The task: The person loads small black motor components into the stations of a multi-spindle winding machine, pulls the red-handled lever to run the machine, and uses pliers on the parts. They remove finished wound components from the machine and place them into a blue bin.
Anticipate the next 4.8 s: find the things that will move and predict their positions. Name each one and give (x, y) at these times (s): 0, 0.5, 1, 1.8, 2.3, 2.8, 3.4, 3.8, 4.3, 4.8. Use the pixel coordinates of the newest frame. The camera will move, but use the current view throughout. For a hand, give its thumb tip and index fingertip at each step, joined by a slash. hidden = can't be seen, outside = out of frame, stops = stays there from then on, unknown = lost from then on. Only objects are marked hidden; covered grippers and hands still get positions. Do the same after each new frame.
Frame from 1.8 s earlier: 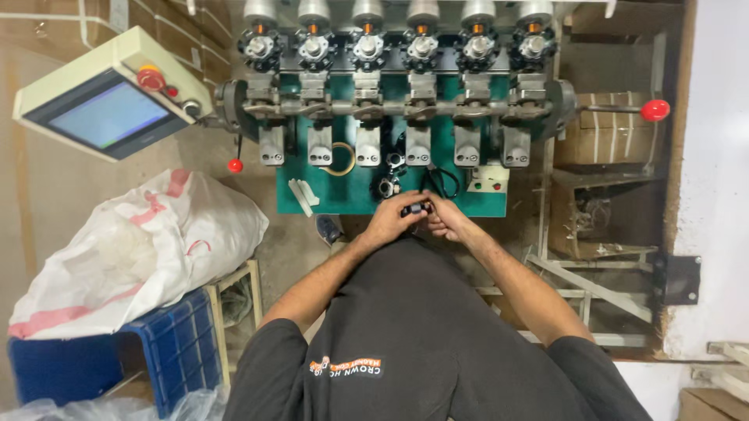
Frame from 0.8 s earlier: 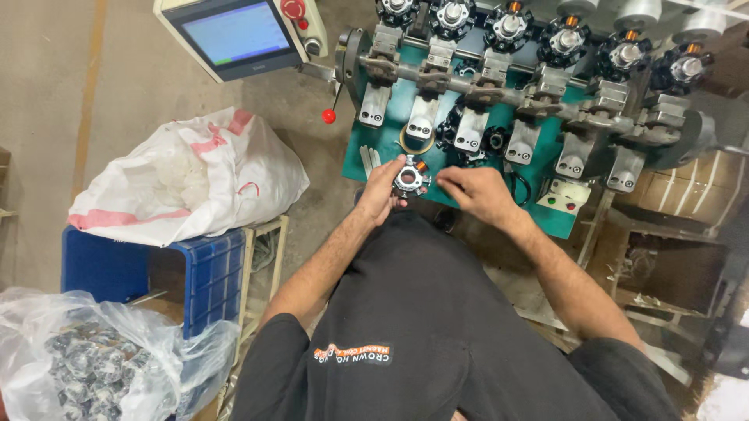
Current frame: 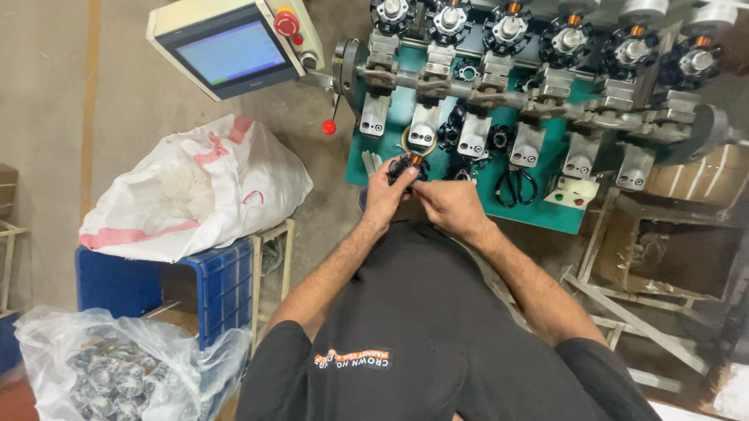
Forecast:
black stator with copper winding: (407, 171) (356, 187) (370, 202) (455, 211) (471, 192) (474, 186) (608, 382) outside outside outside
black stator with copper winding: (461, 173) (461, 173) (461, 173) (461, 173) (461, 173) (465, 197) (593, 372) outside outside outside
black unwound stator: hidden hidden hidden hidden hidden hidden hidden hidden (551, 211) (495, 217)
strip of masking tape: (378, 163) (385, 176) (372, 180) (471, 198) hidden hidden hidden hidden hidden hidden
left hand: (410, 167)/(413, 159) (361, 182)/(362, 180) (376, 215)/(369, 187) (457, 216)/(461, 175) (473, 194)/(465, 177) (475, 180)/(470, 173) (519, 165)/(533, 128) (533, 162)/(521, 132) (533, 179)/(559, 198) (507, 198)/(477, 211)
right hand: (419, 194)/(415, 187) (394, 188)/(392, 197) (395, 188)/(397, 196) (478, 218)/(482, 195) (476, 201)/(481, 199) (480, 179)/(479, 185) (616, 380)/(597, 364) outside (538, 231)/(532, 232) (491, 227)/(496, 219)

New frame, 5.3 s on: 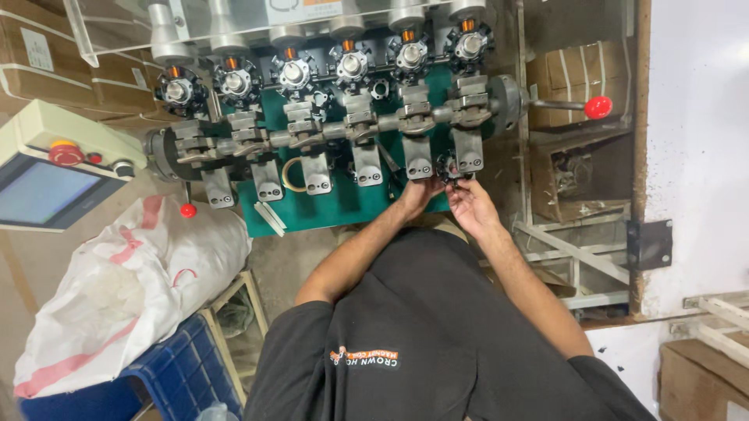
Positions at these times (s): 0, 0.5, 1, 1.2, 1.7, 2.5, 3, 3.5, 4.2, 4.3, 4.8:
black unwound stator: (447, 170) (467, 162) (460, 162) stops
black unwound stator: hidden hidden hidden hidden hidden hidden hidden (384, 205) (364, 180) stops
left hand: (431, 153)/(454, 154) (444, 132)/(481, 137) (371, 156)/(360, 135) (377, 198)/(372, 174) (390, 152)/(419, 151) (404, 151)/(405, 142) (355, 136)/(344, 118) (380, 185)/(400, 197) (345, 155)/(379, 150) (348, 152)/(381, 147) (358, 152)/(390, 154)
right hand: (459, 179)/(454, 178) (466, 174)/(461, 171) (428, 198)/(419, 197) (397, 191)/(394, 191) (420, 178)/(415, 176) (429, 194)/(426, 192) (432, 203)/(426, 201) (385, 218)/(392, 202) (380, 182)/(376, 180) (378, 184)/(374, 181) (376, 188)/(374, 187)

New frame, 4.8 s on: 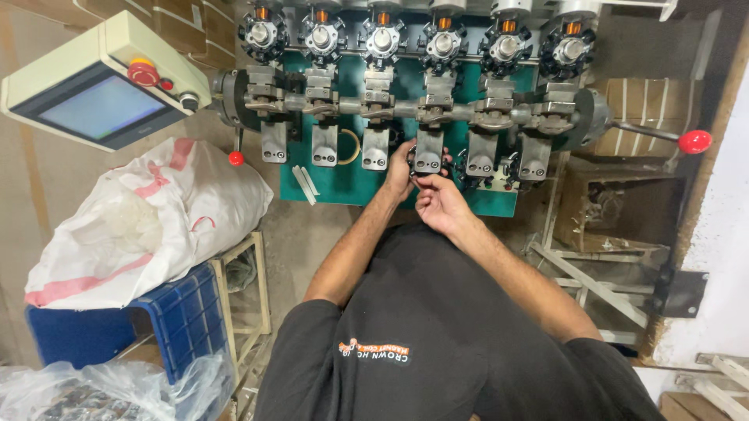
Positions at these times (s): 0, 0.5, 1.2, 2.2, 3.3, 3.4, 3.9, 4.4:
black unwound stator: hidden hidden (388, 179) (374, 166) (369, 162) stops
black unwound stator: hidden hidden hidden hidden (369, 201) (361, 194) (321, 161) (319, 161)
left hand: (414, 137)/(445, 147) (405, 143)/(403, 100) (365, 168)/(357, 152) (368, 136)/(397, 143) (367, 170)/(397, 177) (351, 163)/(378, 171) (310, 133)/(347, 130) (325, 132)/(357, 140)
right hand: (423, 177)/(420, 176) (459, 202)/(449, 202) (392, 186)/(389, 188) (386, 190)/(380, 185) (384, 193)/(383, 195) (381, 188)/(383, 191) (340, 165)/(338, 165) (349, 183)/(344, 180)

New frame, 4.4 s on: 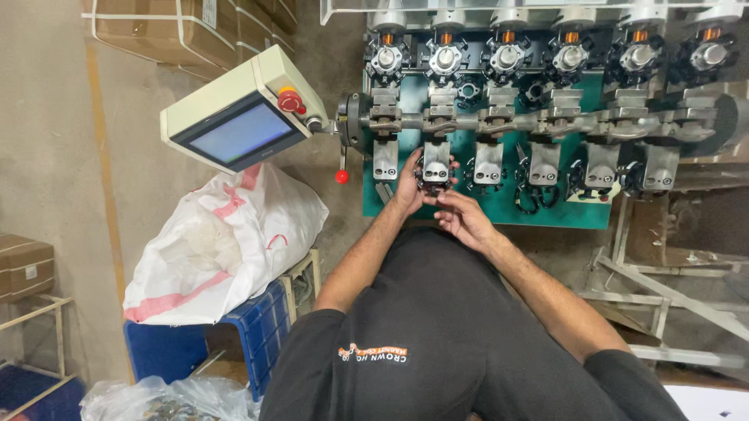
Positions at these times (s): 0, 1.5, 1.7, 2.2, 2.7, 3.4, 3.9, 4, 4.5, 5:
black unwound stator: hidden (433, 204) (397, 197) (382, 175) stops
roll of masking tape: (422, 163) (422, 163) (422, 163) (422, 163) (422, 163) (432, 208) (421, 215) (420, 225) (430, 246) (424, 250)
left hand: (419, 150)/(451, 156) (426, 180)/(435, 176) (383, 175)/(393, 169) (379, 146)/(412, 150) (369, 168)/(382, 167) (422, 201)/(424, 199) (413, 201)/(409, 198) (408, 206)/(403, 202) (427, 184)/(421, 178) (425, 193)/(410, 171)
right hand: (443, 199)/(436, 196) (441, 213)/(436, 219) (408, 202)/(405, 208) (394, 184)/(389, 182) (419, 190)/(418, 172) (434, 222)/(431, 218) (403, 206)/(401, 204) (405, 212)/(403, 211) (427, 218)/(425, 220) (431, 222)/(428, 220)

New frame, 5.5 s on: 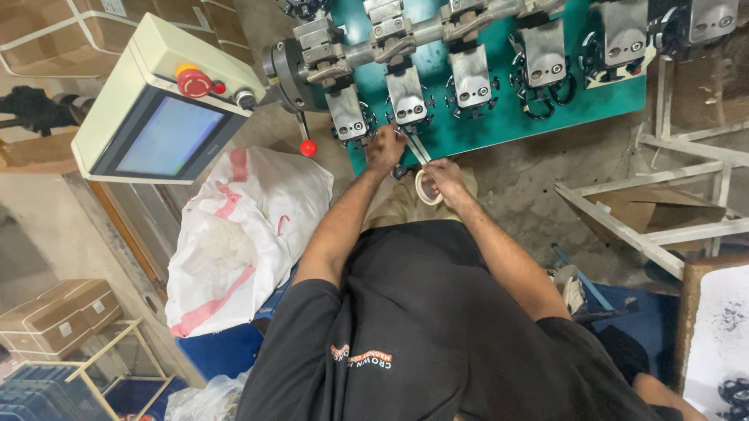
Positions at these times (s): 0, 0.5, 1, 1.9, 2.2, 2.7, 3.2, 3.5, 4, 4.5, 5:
roll of masking tape: (429, 186) (429, 185) (418, 188) (412, 187) (420, 191) (410, 189) (431, 194) (420, 190) (414, 193) (424, 198) (393, 197)
left hand: (410, 124)/(395, 109) (428, 164)/(415, 155) (398, 116)/(389, 115) (394, 131)/(384, 128) (415, 165)/(408, 162) (385, 119)/(385, 119) (424, 182)/(411, 179) (410, 165)/(400, 165) (381, 133)/(363, 128) (424, 174)/(413, 170) (363, 144)/(356, 142)
right hand: (418, 156)/(418, 156) (426, 165)/(418, 160) (410, 155)/(409, 157) (408, 158)/(402, 157) (416, 172)/(402, 163) (401, 159)/(398, 158) (424, 173)/(412, 172) (408, 174)/(408, 166) (405, 156)/(405, 160) (416, 175)/(408, 176) (379, 173)/(380, 174)

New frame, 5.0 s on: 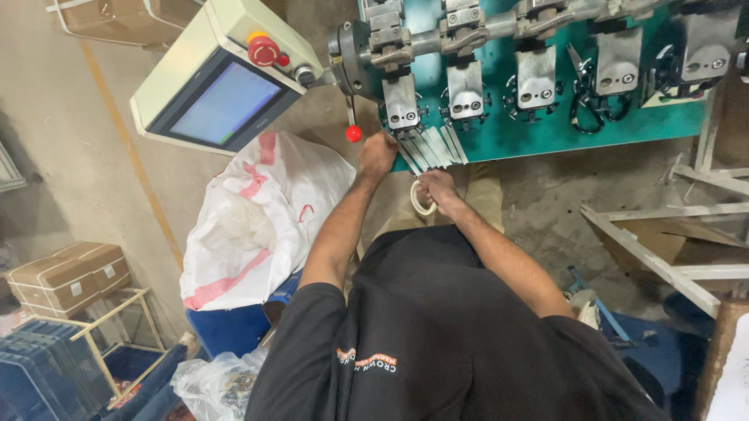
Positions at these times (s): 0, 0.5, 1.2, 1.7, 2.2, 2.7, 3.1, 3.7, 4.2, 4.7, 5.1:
roll of masking tape: (424, 196) (436, 201) (416, 194) (460, 203) (500, 114) (502, 101) stops
short lever with red knob: (353, 133) (353, 133) (353, 133) (353, 133) (353, 133) (353, 133) (341, 111) stops
left hand: (401, 140)/(393, 137) (425, 184)/(410, 164) (391, 136)/(387, 134) (414, 181)/(384, 170) (361, 174)/(352, 175) (323, 95)/(338, 98) (327, 61)/(331, 76) (325, 70)/(329, 81) stops
right hand: (414, 171)/(414, 171) (429, 173)/(423, 172) (408, 165)/(407, 169) (453, 177)/(447, 176) (498, 146)/(503, 124) outside outside outside outside outside outside

